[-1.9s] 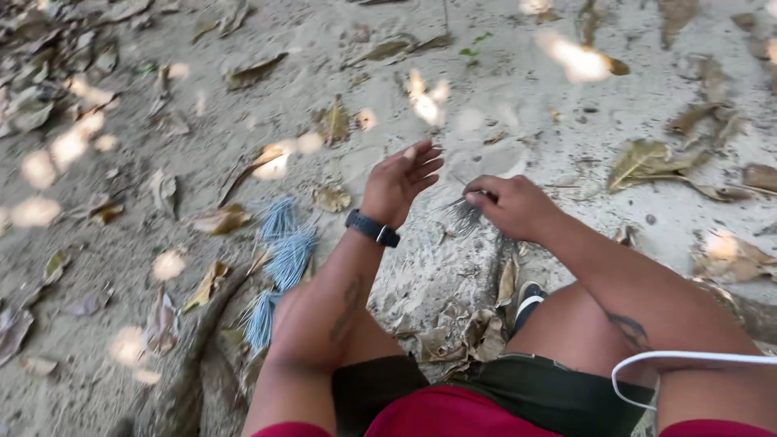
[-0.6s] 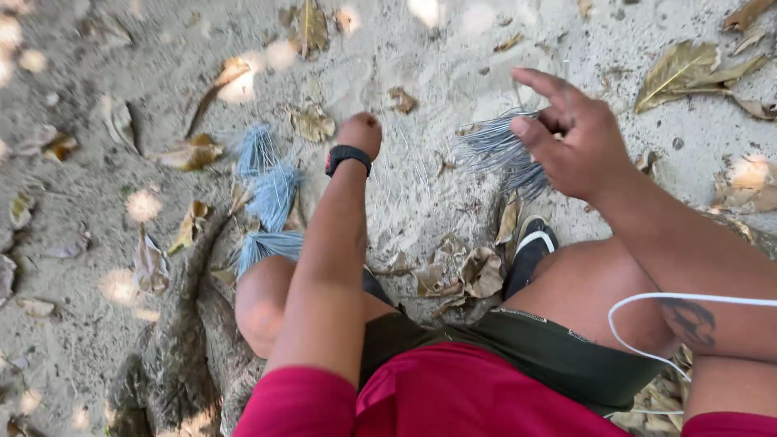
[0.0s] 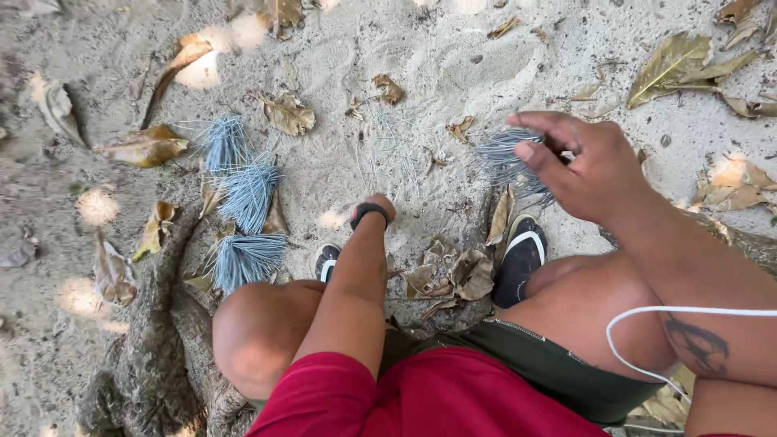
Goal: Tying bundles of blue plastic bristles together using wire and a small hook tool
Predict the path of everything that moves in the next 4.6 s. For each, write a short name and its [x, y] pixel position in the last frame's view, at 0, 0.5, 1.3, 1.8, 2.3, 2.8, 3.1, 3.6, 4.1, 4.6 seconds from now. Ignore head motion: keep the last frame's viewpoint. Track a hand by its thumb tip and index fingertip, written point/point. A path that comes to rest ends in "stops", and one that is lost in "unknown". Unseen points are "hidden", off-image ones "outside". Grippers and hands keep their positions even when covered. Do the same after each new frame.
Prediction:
bundle of blue bristles on a wire: [517, 158] [528, 208] [528, 203] [558, 184] [539, 153] [517, 153] [537, 174] [512, 173] [526, 176] [552, 148]
left hand: [391, 208]/[381, 210] [378, 129]/[386, 109] [453, 116]/[444, 106] [416, 164]/[410, 162] [456, 207]/[436, 191] [419, 173]/[414, 173] [391, 117]/[396, 85] [431, 131]/[446, 115] [467, 146]/[477, 134] [386, 135]/[383, 137]
right hand: [519, 153]/[513, 122] [516, 188]/[499, 165] [526, 179]/[513, 142] [561, 151]/[554, 141] [545, 126]/[536, 122] [522, 132]/[515, 123] [529, 146]/[521, 135] [516, 153]/[504, 113] [534, 145]/[518, 110] [590, 107]/[578, 95]

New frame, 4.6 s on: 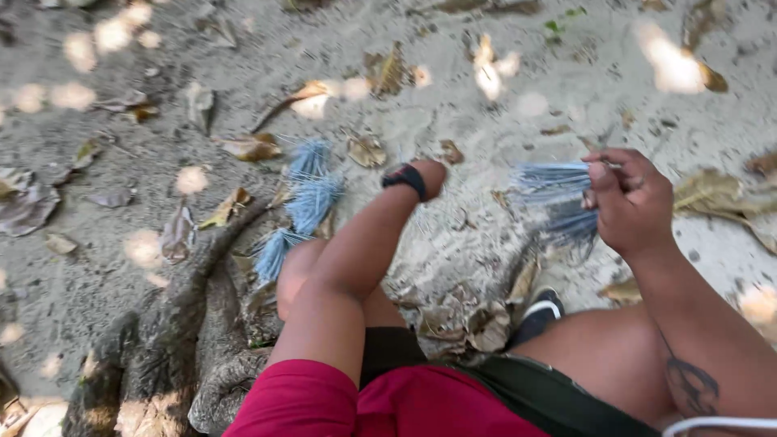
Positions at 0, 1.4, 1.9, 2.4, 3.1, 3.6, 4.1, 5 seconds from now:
bundle of blue bristles on a wire: [566, 197] [544, 180] [533, 198] [532, 203] [522, 206] [506, 210] [532, 203] [521, 207]
few loose blue bristles: hidden hidden [466, 137] [475, 131] [477, 137] [495, 150] hidden hidden
left hand: [433, 185]/[430, 187] [440, 191]/[438, 182] [460, 131]/[464, 125] [467, 126]/[471, 123] [471, 122]/[473, 117] [492, 149]/[489, 133] [450, 135]/[457, 107] [502, 172]/[522, 145]
right hand: [596, 171]/[590, 163] [557, 155]/[550, 154] [541, 180]/[534, 174] [529, 188]/[525, 183] [520, 193]/[513, 191] [517, 202]/[515, 175] [537, 187]/[532, 156] [524, 190]/[527, 182]

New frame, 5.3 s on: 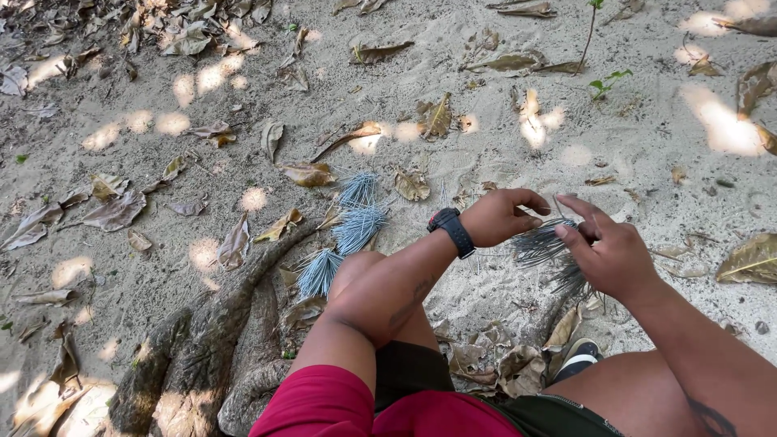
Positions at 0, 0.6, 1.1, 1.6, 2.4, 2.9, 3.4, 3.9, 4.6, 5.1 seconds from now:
bundle of blue bristles on a wire: [556, 249] [577, 242] [585, 234] [579, 250] [589, 249] [598, 236] [590, 237] [597, 247] [555, 257] [546, 243]
few loose blue bristles: hidden hidden hidden [478, 248] [514, 167] [526, 180] [514, 190] [499, 168] [506, 213] hidden
left hand: [536, 226]/[545, 210] [466, 215]/[462, 216] [464, 271]/[467, 263] [469, 235]/[471, 237] [502, 171]/[505, 160] [504, 179]/[506, 170] [499, 188]/[504, 180] [494, 179]/[498, 164] [516, 172]/[523, 179] [547, 209]/[537, 170]
right hand: [562, 232]/[562, 198] [586, 234]/[593, 225] [601, 233]/[607, 226] [589, 233]/[595, 226] [599, 228]/[600, 214] [613, 199]/[617, 177] [603, 202]/[608, 172] [621, 225]/[611, 213] [558, 238]/[553, 231] [552, 229]/[545, 224]

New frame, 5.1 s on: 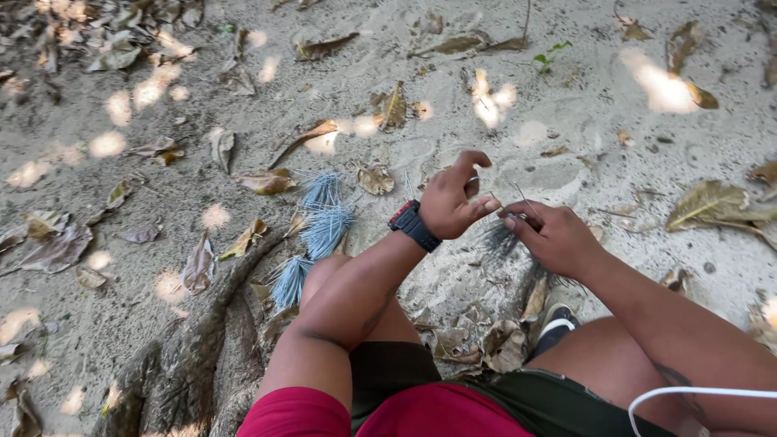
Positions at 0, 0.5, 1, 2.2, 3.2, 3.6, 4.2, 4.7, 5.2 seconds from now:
bundle of blue bristles on a wire: [507, 238] [510, 241] [558, 232] [527, 244] [533, 232] [543, 231] [515, 239] [552, 216] [521, 245]
few loose blue bristles: hidden hidden hidden [434, 135] [497, 197] [425, 139] [497, 194] [454, 157] [435, 133]
left hand: [500, 206]/[485, 166] [507, 250]/[504, 163] [426, 213]/[427, 212] [439, 154]/[445, 168] [485, 205]/[492, 195] [425, 145]/[435, 170] [486, 190]/[495, 205] [442, 167]/[457, 176] [437, 151]/[450, 145]
right hand: [511, 224]/[504, 219] [508, 223]/[500, 194] [591, 227]/[590, 218] [537, 224]/[538, 212] [541, 197]/[543, 174] [559, 209]/[552, 195] [515, 216]/[512, 189] [594, 188]/[586, 167] [525, 224]/[521, 205]

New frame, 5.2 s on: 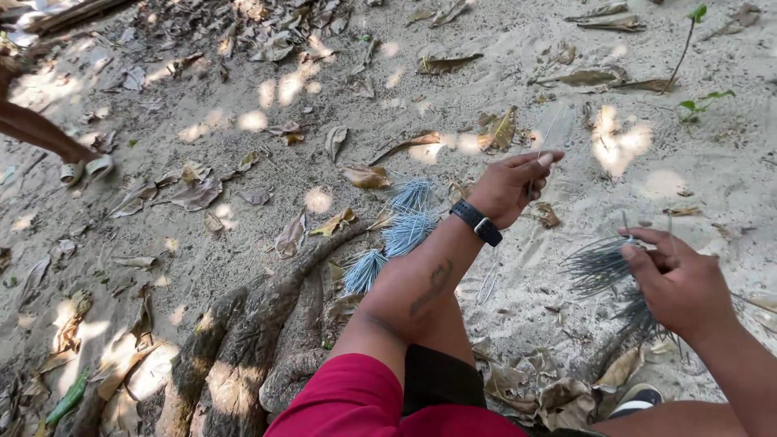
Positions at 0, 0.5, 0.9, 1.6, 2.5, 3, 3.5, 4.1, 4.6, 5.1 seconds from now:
bundle of blue bristles on a wire: [616, 276] [597, 260] [602, 262] [661, 239] [655, 252] [627, 259] [622, 254] [642, 253] [643, 248] [639, 258]
few loose blue bristles: [546, 141] [543, 155] [540, 165] hidden hidden hidden hidden hidden hidden hidden
few loose blue bristles: hidden hidden hidden hidden [539, 230] [606, 188] [608, 193] [627, 213] hidden hidden
left hand: [544, 159]/[559, 156] [559, 164]/[558, 146] [560, 175]/[558, 174] [497, 228]/[489, 228] [544, 212]/[543, 202] [598, 168]/[604, 143] [604, 183]/[607, 174] [606, 200]/[609, 192] [553, 170]/[553, 175] [514, 257]/[508, 259]
right hand: [627, 254]/[626, 233] [605, 247]/[605, 231] [609, 242]/[611, 221] [697, 231]/[701, 216] [676, 238]/[674, 230] [631, 248]/[631, 229] [632, 237]/[640, 209] [656, 228]/[668, 198] [667, 227]/[670, 194] [662, 242]/[662, 230]

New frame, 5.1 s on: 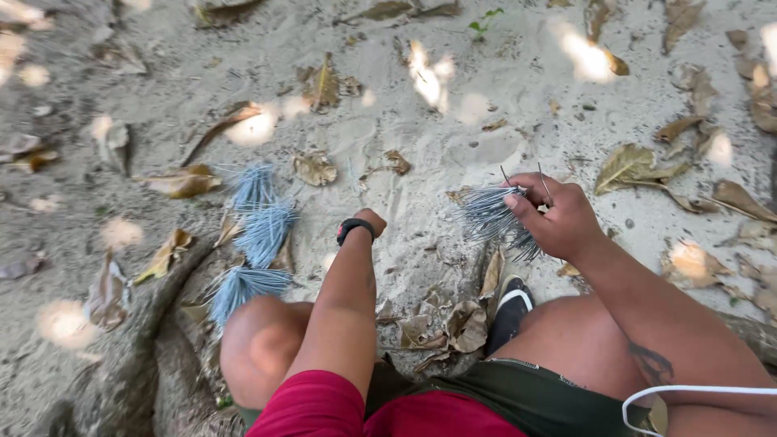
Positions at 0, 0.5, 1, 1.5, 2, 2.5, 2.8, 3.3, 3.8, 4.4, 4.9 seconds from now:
bundle of blue bristles on a wire: [498, 216] [543, 207] [531, 201] [525, 196] [485, 213] [497, 212] [495, 220] [503, 213] [500, 205] [484, 211] [492, 213]
few loose blue bristles: hidden hidden hidden hidden hidden [435, 153] [427, 138] [445, 139] [455, 177] hidden hidden
left hand: [381, 225]/[376, 228] [386, 231]/[376, 222] [372, 219]/[364, 218] [385, 211]/[384, 213] [391, 191]/[392, 177] [418, 129]/[422, 126] [408, 121]/[405, 123] [416, 122]/[412, 131] [437, 157]/[434, 164] [387, 206]/[382, 206] [375, 207]/[364, 201]
right hand: [512, 197]/[508, 185] [553, 193]/[552, 181] [544, 188]/[541, 175] [537, 183]/[534, 171] [496, 209]/[490, 196] [507, 197]/[506, 178] [502, 208]/[499, 193] [506, 197]/[501, 166] [512, 186]/[503, 167] [489, 207]/[489, 194] [511, 217]/[510, 201]

